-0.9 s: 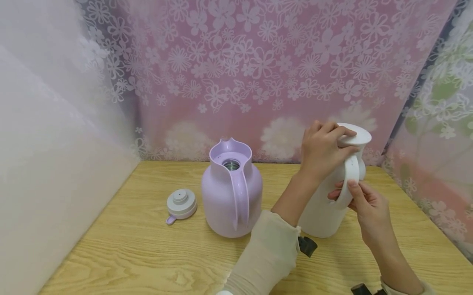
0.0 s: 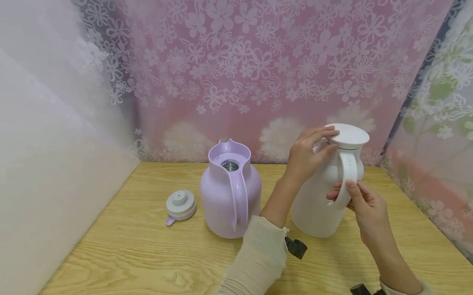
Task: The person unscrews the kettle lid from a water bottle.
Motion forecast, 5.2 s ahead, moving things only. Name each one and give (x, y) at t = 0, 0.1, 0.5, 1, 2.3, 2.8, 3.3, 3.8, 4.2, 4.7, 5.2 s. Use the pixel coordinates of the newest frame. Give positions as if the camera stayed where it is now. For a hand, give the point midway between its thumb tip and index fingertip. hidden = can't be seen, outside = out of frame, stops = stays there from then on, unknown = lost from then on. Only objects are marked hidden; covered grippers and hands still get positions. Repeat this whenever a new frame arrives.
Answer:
white kettle lid with lever tab: (348, 135) (348, 136) (349, 136) (346, 136) (350, 134) (348, 136) (347, 135) (348, 125) (334, 128) (317, 158) (307, 186)
left hand: (342, 140) (345, 141) (353, 143) (333, 131) (359, 141) (352, 134) (351, 132) (351, 122) (338, 126) (320, 154) (308, 182)

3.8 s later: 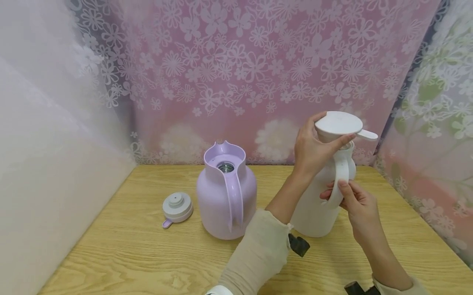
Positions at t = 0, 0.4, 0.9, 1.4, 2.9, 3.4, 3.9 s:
white kettle lid with lever tab: (338, 125) (325, 129) (309, 158) (300, 185) (286, 216) (288, 221) (289, 231)
left hand: (342, 123) (329, 127) (311, 155) (300, 181) (288, 209) (298, 216) (300, 231)

